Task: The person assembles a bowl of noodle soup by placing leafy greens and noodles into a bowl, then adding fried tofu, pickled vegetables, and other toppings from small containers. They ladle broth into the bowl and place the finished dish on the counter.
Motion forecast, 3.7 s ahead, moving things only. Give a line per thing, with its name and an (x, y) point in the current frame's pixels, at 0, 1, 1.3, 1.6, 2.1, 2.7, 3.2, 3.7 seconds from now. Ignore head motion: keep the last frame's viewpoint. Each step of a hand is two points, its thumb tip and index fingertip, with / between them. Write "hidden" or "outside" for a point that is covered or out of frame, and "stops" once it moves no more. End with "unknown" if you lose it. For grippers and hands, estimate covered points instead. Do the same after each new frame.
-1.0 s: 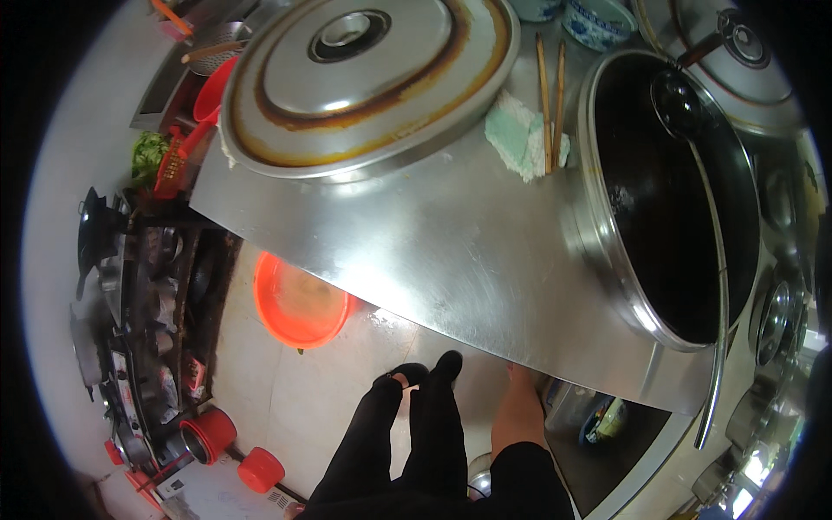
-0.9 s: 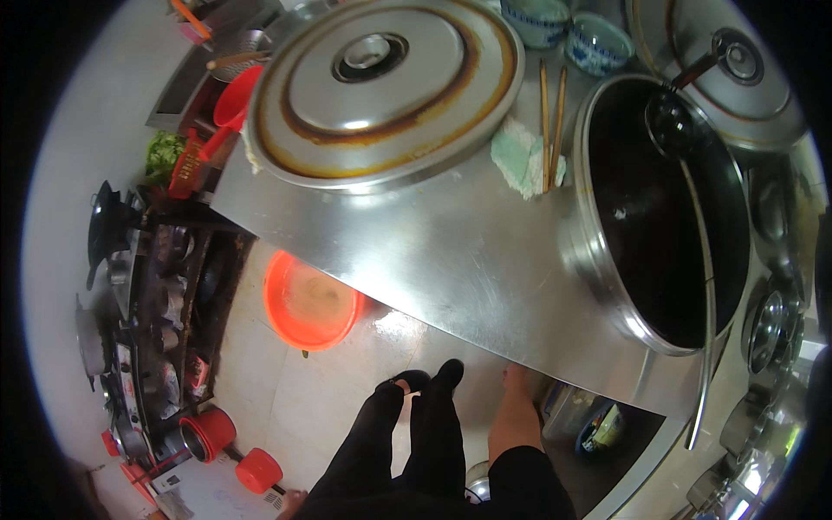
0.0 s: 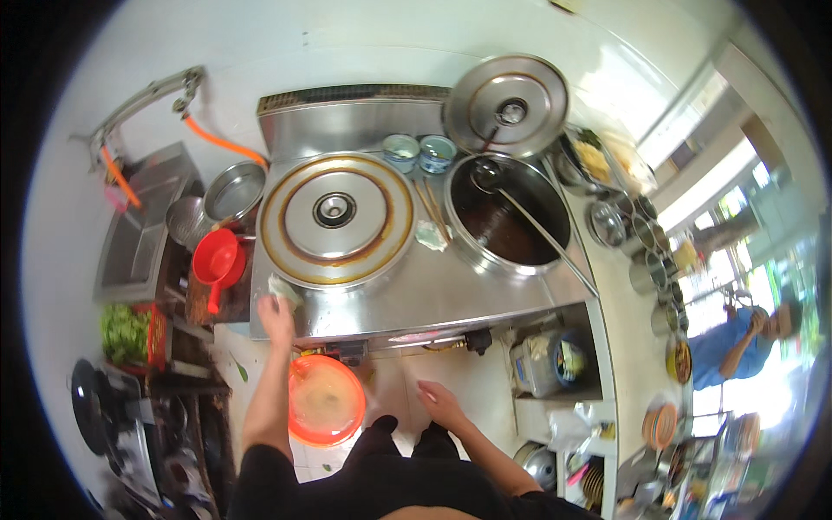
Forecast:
green and white cloth: (283, 292) (485, 416) (437, 437) (302, 363) (279, 297) (279, 297) (279, 297) hidden
left hand: (282, 298)/(280, 303) (455, 434)/(486, 429) (414, 427)/(421, 416) (277, 351)/(284, 350) (284, 394)/(270, 374) (289, 496)/(281, 496) (313, 427)/(315, 430) (480, 450)/(482, 456)
right hand: (419, 393)/(420, 381) (485, 430)/(485, 417) (418, 452)/(418, 433) (386, 453)/(385, 436) (367, 381)/(369, 382) (364, 364)/(355, 365) (397, 444)/(403, 448) (467, 505)/(490, 497)

